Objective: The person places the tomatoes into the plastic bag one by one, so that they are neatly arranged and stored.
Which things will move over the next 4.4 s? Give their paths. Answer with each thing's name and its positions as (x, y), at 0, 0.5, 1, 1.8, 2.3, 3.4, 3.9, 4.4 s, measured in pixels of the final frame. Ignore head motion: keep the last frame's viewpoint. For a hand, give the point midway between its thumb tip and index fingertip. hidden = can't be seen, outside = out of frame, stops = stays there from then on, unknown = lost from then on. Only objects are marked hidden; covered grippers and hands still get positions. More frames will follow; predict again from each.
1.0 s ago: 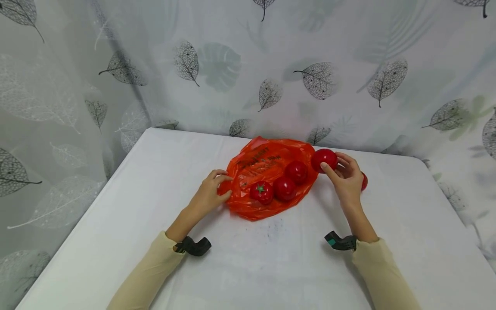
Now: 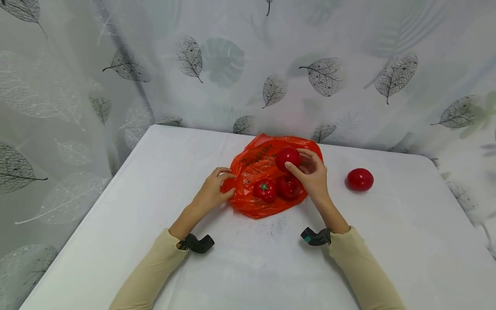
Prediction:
red tomato: (288, 159) (273, 160) (266, 163) (254, 171) stops
right hand: (296, 156) (279, 158) (268, 159) (252, 169) (254, 169) (277, 165) (292, 163) (317, 162)

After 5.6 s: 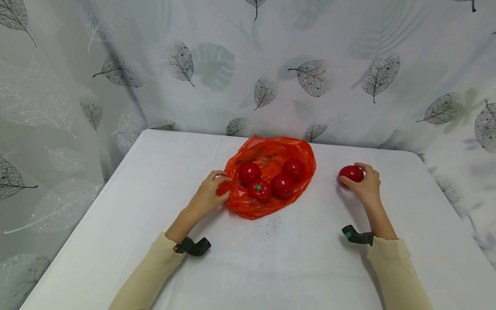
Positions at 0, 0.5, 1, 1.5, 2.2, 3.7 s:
red tomato: (351, 177) (351, 176) (352, 174) (341, 169) (319, 160) (272, 157)
right hand: (353, 170) (354, 171) (356, 168) (347, 162) (323, 154) (269, 155)

